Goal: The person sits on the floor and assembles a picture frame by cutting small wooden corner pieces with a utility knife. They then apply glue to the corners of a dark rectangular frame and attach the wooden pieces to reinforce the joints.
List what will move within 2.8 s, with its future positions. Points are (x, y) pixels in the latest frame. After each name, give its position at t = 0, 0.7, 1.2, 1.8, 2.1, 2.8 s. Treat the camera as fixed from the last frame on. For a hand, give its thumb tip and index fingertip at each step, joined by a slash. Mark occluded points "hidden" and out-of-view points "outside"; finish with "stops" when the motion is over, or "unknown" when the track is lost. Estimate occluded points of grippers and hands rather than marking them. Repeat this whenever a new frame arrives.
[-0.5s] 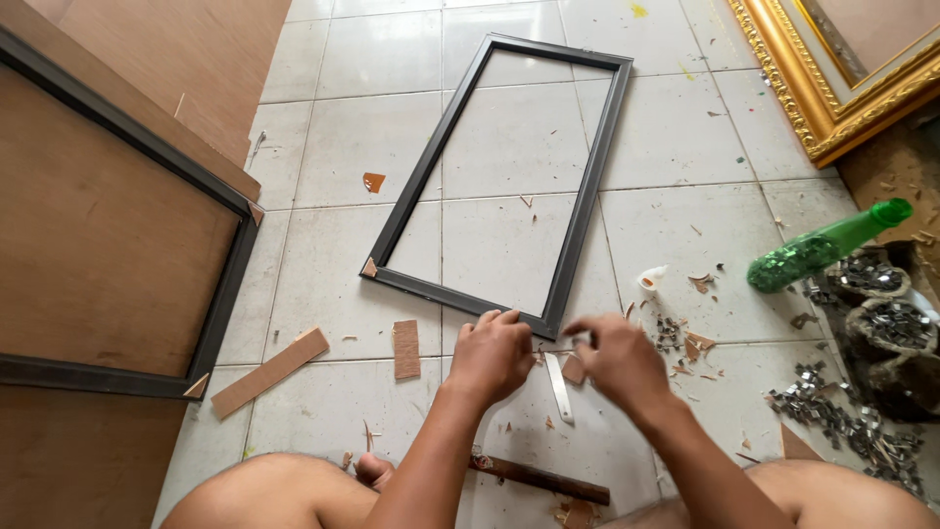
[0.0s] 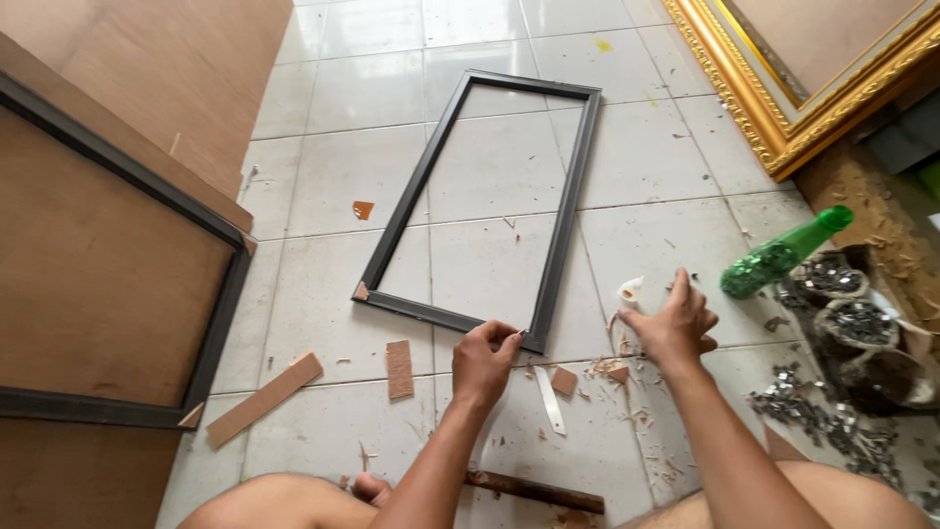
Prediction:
small white glue bottle: (629, 295) (572, 342) (564, 351) stops
left hand: (518, 340)/(520, 335) (504, 371)/(522, 339) stops
right hand: (626, 314)/(680, 271) (564, 351)/(565, 345) (554, 353)/(557, 350) (551, 351)/(558, 353) (551, 351)/(558, 354) (554, 353)/(566, 362)

